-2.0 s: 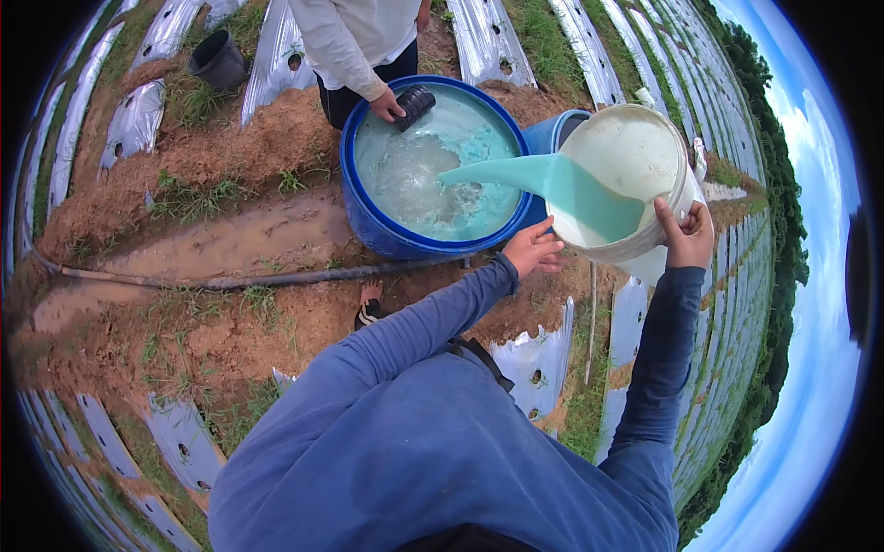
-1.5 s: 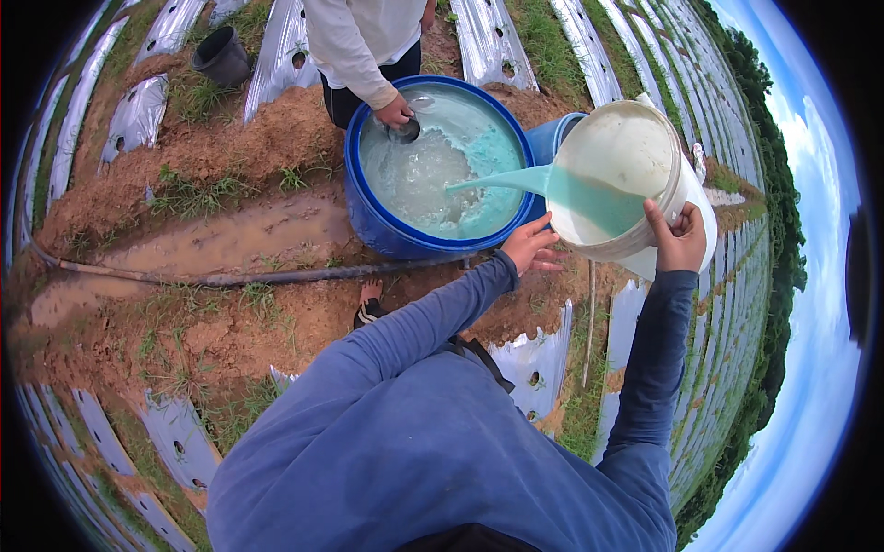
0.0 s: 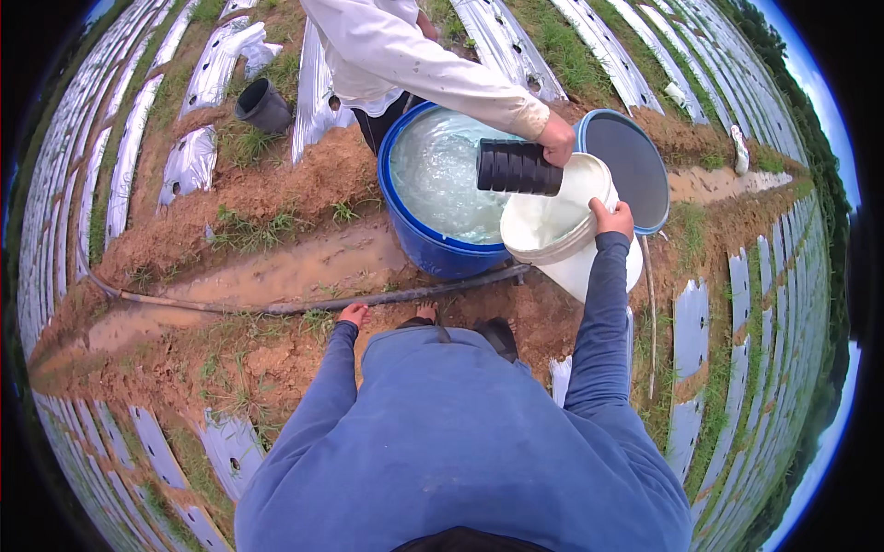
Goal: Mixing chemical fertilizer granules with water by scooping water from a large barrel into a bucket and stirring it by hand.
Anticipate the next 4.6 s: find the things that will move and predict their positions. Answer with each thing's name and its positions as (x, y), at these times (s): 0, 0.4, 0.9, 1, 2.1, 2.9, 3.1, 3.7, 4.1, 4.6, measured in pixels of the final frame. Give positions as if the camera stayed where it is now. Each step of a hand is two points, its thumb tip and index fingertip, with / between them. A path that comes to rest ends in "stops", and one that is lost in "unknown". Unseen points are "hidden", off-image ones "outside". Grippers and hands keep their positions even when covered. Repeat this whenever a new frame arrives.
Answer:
white plastic bucket: (573, 228) (570, 226) (565, 224) (560, 219) (570, 227) (581, 249) (539, 241) (514, 243) (498, 251) (492, 256)
left hand: (365, 304)/(366, 305) (366, 335)/(366, 336) (372, 317)/(373, 319) (368, 318)/(369, 321) (360, 330)/(361, 333) (406, 258)/(412, 256) (420, 216)/(432, 203) (445, 216)/(424, 186) (502, 263)/(500, 224) (487, 284)/(474, 271)
right hand: (591, 202)/(610, 209) (594, 204)/(615, 214) (579, 194)/(608, 208) (568, 185)/(599, 197) (586, 206)/(609, 215) (653, 254)/(660, 254) (623, 252)/(631, 244) (583, 247)/(587, 247) (571, 252)/(578, 253) (576, 267)/(580, 270)

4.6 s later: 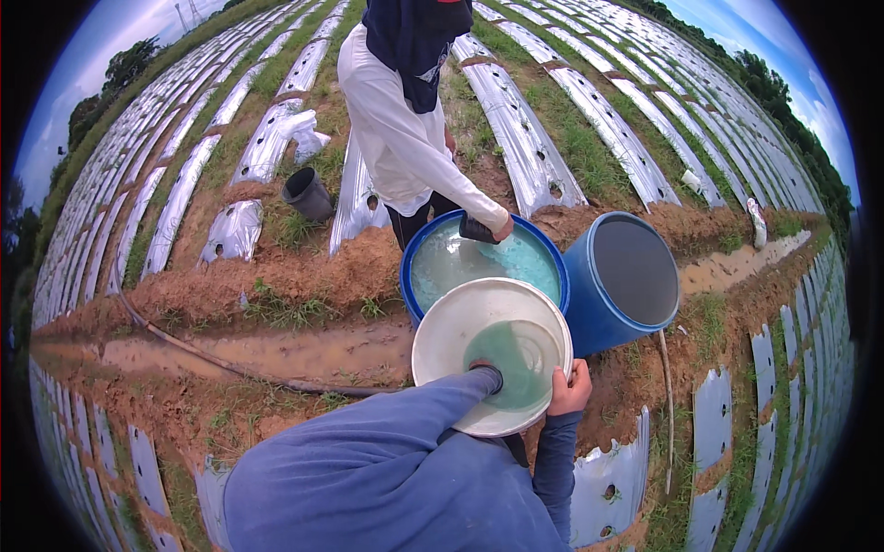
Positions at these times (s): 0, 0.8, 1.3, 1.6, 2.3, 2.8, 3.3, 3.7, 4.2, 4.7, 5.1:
white plastic bucket: (493, 356) (510, 356) (507, 349) (508, 351) (503, 350) (512, 349) (510, 348) (514, 346) (504, 339) (506, 340) (516, 342)
left hand: (497, 389)/(487, 377) (503, 407)/(503, 395) (487, 375)/(487, 365) (502, 396)/(504, 390) (504, 397)/(503, 387) (498, 356)/(494, 350) (507, 383)/(497, 378) (518, 381)/(508, 387) (512, 360)/(519, 350) (528, 383)/(518, 369) (537, 372)/(545, 354)
right hand: (563, 372)/(567, 375) (564, 371)/(570, 374) (566, 362)/(572, 366) (566, 365)/(572, 369) (567, 360)/(570, 365) (571, 358)/(572, 361) (566, 358)/(568, 361) (574, 354)/(574, 360) (573, 351)/(574, 354) (569, 346)/(572, 353) (580, 356)/(581, 363)

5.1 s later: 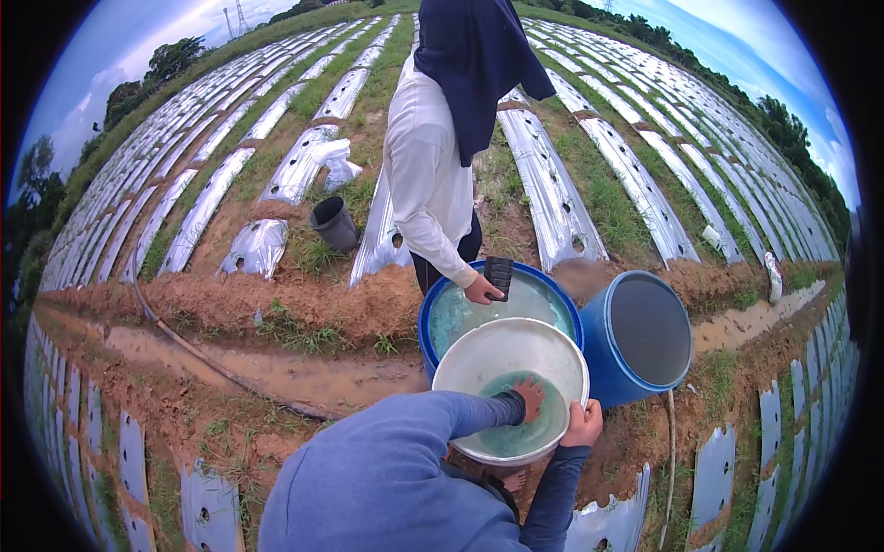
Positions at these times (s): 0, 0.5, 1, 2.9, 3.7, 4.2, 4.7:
white plastic bucket: (511, 391) (498, 392) (504, 392) (527, 391) (605, 354) (606, 335) (609, 306)
left hand: (536, 415)/(544, 396) (559, 419)/(547, 407) (523, 411)/(517, 384) (557, 399)/(556, 405) (550, 379)/(544, 361) (558, 370)/(560, 361) (570, 348)/(572, 337)
right hand: (577, 402)/(578, 409) (565, 398)/(568, 404) (563, 398)/(569, 406) (564, 391)/(573, 392) (585, 343)/(610, 344) (570, 325)/(598, 327) (550, 318)/(583, 315)

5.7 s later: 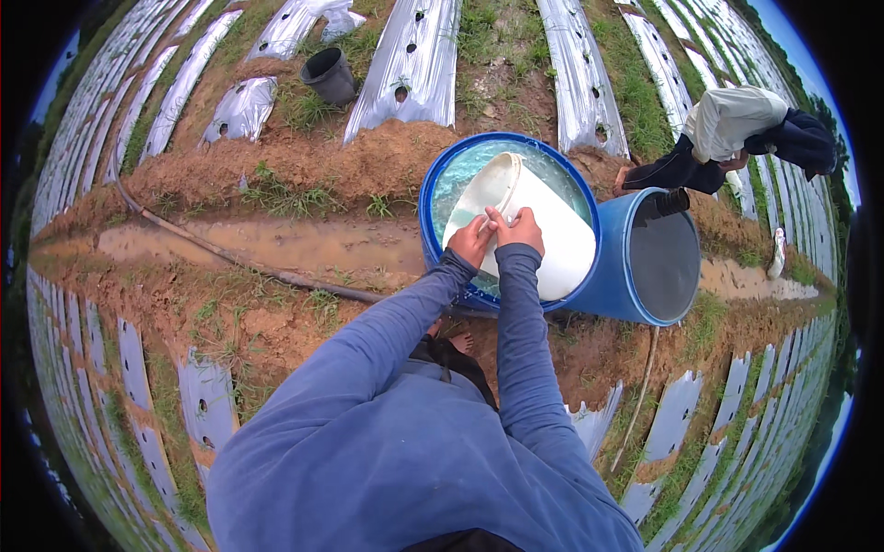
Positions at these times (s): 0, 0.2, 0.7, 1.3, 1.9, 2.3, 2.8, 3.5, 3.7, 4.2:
white plastic bucket: (526, 228) (538, 221) (534, 194) (533, 213) (525, 236) (507, 228) (531, 215) (521, 206) (525, 217) (515, 217)
left hand: (494, 221)/(488, 223) (488, 199)/(482, 205) (470, 172)/(474, 185) (492, 162)/(496, 174) (493, 194)/(490, 190) (495, 187)/(508, 177) (497, 226)/(506, 225) (505, 169)/(501, 176) (501, 183)/(498, 186) (510, 187)/(500, 187)
right hand: (494, 212)/(518, 226) (575, 221)/(594, 231) (568, 211)/(587, 225) (553, 278)/(551, 297) (531, 293)/(519, 312) (535, 280)/(531, 260) (547, 234)/(553, 252) (533, 233)/(543, 265) (527, 250)/(527, 285) (512, 276)/(501, 291)

